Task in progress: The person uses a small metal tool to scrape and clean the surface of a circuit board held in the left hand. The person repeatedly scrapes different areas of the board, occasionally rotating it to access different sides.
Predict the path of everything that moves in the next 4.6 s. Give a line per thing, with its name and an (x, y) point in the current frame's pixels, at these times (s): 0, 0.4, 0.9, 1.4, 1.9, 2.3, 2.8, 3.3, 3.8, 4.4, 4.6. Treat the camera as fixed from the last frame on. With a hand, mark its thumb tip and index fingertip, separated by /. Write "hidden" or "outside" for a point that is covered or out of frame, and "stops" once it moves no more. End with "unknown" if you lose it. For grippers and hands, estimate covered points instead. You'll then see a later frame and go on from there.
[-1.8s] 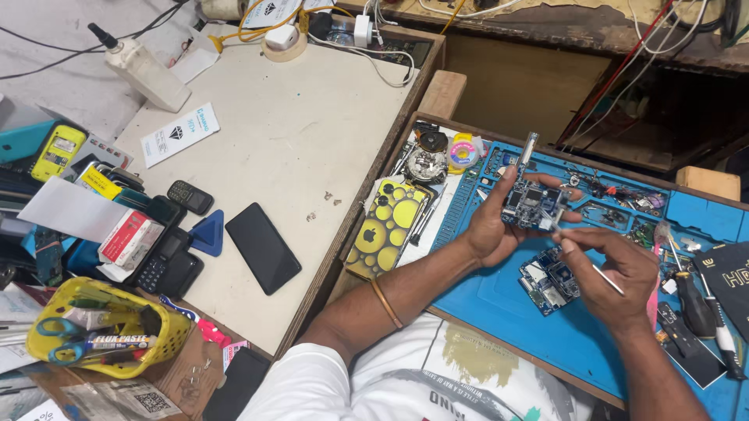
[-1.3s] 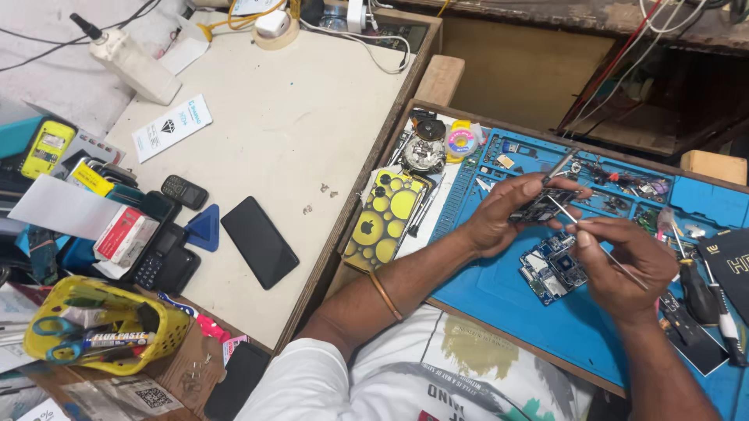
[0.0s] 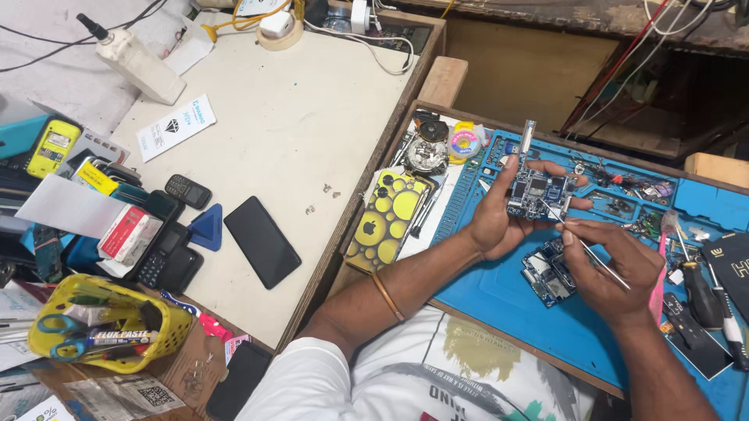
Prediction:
blue circuit board with silver metal cylinder: (540, 195) (543, 195) (540, 195) (541, 201) (538, 198) (543, 196) (547, 196) (558, 192) (549, 188) (542, 191) (543, 192)
thin metal scraping tool: (589, 250) (586, 257) (596, 249) (599, 241) (596, 258) (608, 241) (593, 245) (600, 242) (575, 245) stops
left hand: (507, 154)/(561, 176) (512, 158)/(562, 177) (510, 155)/(563, 173) (515, 157)/(572, 179) (507, 156)/(571, 173) (526, 171)/(572, 174) (539, 182)/(575, 178) (547, 187)/(572, 176) (535, 173)/(568, 161) (509, 153)/(569, 160) (508, 153)/(568, 164)
right hand: (566, 232)/(573, 226) (562, 233)/(568, 226) (574, 228)/(580, 222) (579, 224)/(587, 216) (569, 231)/(573, 225) (587, 225)/(593, 214) (574, 228)/(581, 224) (581, 225)/(584, 221) (556, 229)/(561, 220) stops

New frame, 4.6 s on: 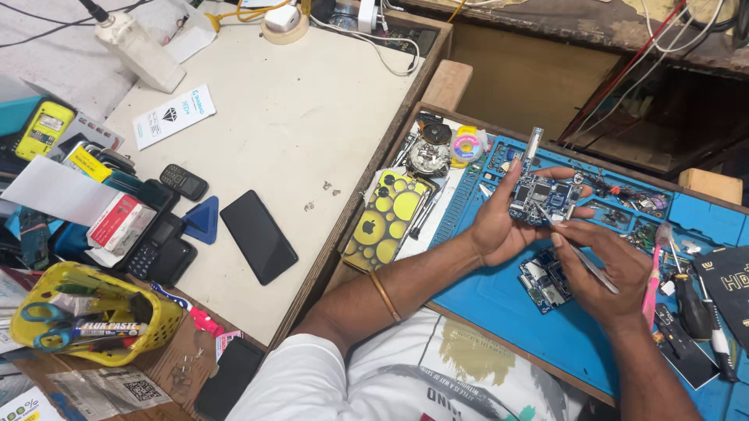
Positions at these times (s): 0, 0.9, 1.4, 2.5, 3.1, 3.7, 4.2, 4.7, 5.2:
thin metal scraping tool: (579, 253) (588, 259) (579, 247) (568, 251) (585, 257) (598, 244) (584, 248) (598, 252) (611, 252)
left hand: (512, 159)/(570, 173) (513, 160)/(568, 176) (532, 177)/(571, 179) (511, 164)/(563, 181) (512, 161)/(565, 177) (521, 165)/(581, 177) (512, 166)/(570, 180) (528, 172)/(577, 177) (555, 194)/(577, 177)
right hand: (557, 239)/(563, 224) (560, 237)/(566, 226) (562, 232)/(569, 227) (550, 240)/(556, 229) (563, 236)/(569, 227) (579, 228)/(581, 217) (563, 230)/(570, 220) (572, 229)/(579, 215) (580, 225)/(586, 215)

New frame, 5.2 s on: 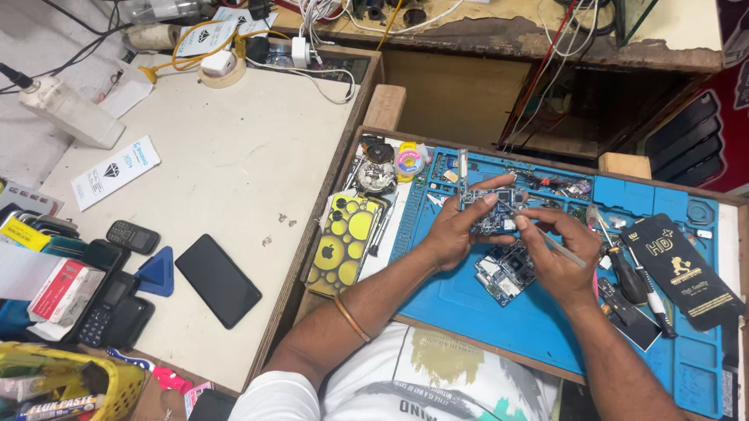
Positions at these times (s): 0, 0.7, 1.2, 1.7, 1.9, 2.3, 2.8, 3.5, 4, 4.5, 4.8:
thin metal scraping tool: (550, 242) (548, 237) (547, 237) (551, 237) (543, 239) (550, 245) (530, 246) (546, 243) stops
left hand: (494, 196)/(511, 178) (495, 197)/(511, 186) (494, 195)/(510, 185) (492, 195)/(506, 187) (492, 196)/(504, 186) (477, 184)/(498, 184) stops
right hand: (520, 221)/(524, 212) (525, 221)/(528, 224) (525, 222)/(528, 226) (527, 220)/(528, 224) (521, 222)/(526, 226) (522, 222)/(529, 226) (508, 231)/(514, 227) (515, 227)/(514, 222) (517, 226)/(515, 227) (514, 227)/(515, 227) (511, 229)/(511, 228)

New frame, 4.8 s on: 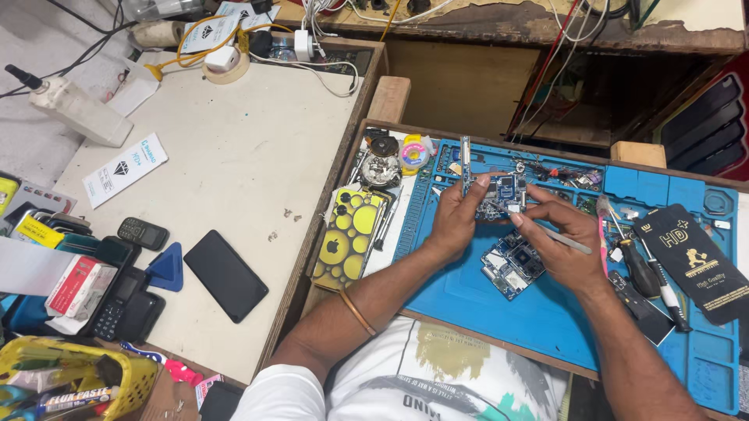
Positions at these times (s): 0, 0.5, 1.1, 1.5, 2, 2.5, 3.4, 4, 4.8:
thin metal scraping tool: (549, 233) (554, 235) (564, 234) (554, 231) (552, 237) (557, 234) (548, 236) (558, 233) (547, 234)
left hand: (482, 178)/(504, 176) (483, 180)/(500, 182) (500, 188)/(507, 188) (495, 184)/(510, 189) (492, 184)/(507, 188) (493, 187)/(505, 191) (490, 184)/(503, 187) (493, 186)/(501, 187) (487, 181)/(504, 190)
right hand: (516, 221)/(516, 221) (523, 219)/(527, 225) (535, 208)/(533, 205) (531, 211)/(530, 209) (525, 217)/(521, 216) (527, 218)/(522, 215) (516, 221)/(512, 217) (529, 212)/(530, 211) (518, 217)/(517, 213)

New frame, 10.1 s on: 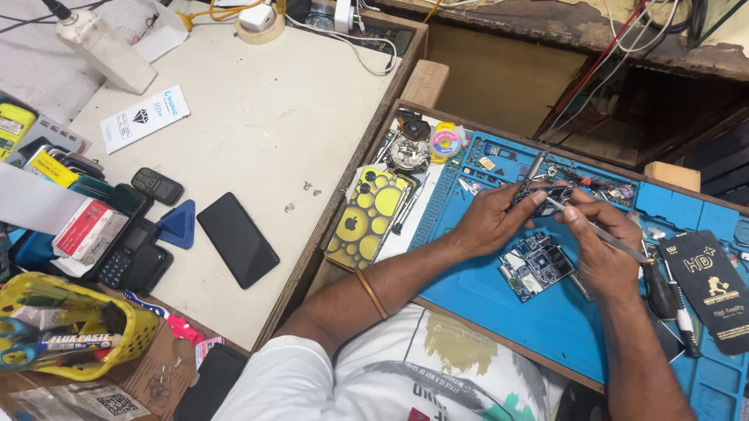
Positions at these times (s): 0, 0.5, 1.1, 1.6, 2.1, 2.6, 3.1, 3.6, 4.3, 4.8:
thin metal scraping tool: (598, 232) (601, 227) (596, 226) (573, 240) (568, 244) (565, 246) (585, 249) (596, 242) (593, 240) (586, 244)
left hand: (541, 199)/(554, 184) (541, 205)/(555, 189) (538, 203)/(550, 190) (528, 187)/(544, 183) (522, 182)/(539, 186) (516, 177)/(533, 189) (514, 177)/(531, 185) (515, 172)/(532, 188) (529, 183)/(533, 191) (531, 189)/(537, 193)
right hand: (569, 213)/(564, 211) (572, 213)/(565, 214) (566, 213)/(559, 211) (543, 216)/(546, 217) (536, 217)/(538, 221) (533, 224)/(539, 221) (550, 222)/(551, 221) (562, 214)/(564, 216) (560, 215)/(562, 220) (555, 209)/(558, 206)

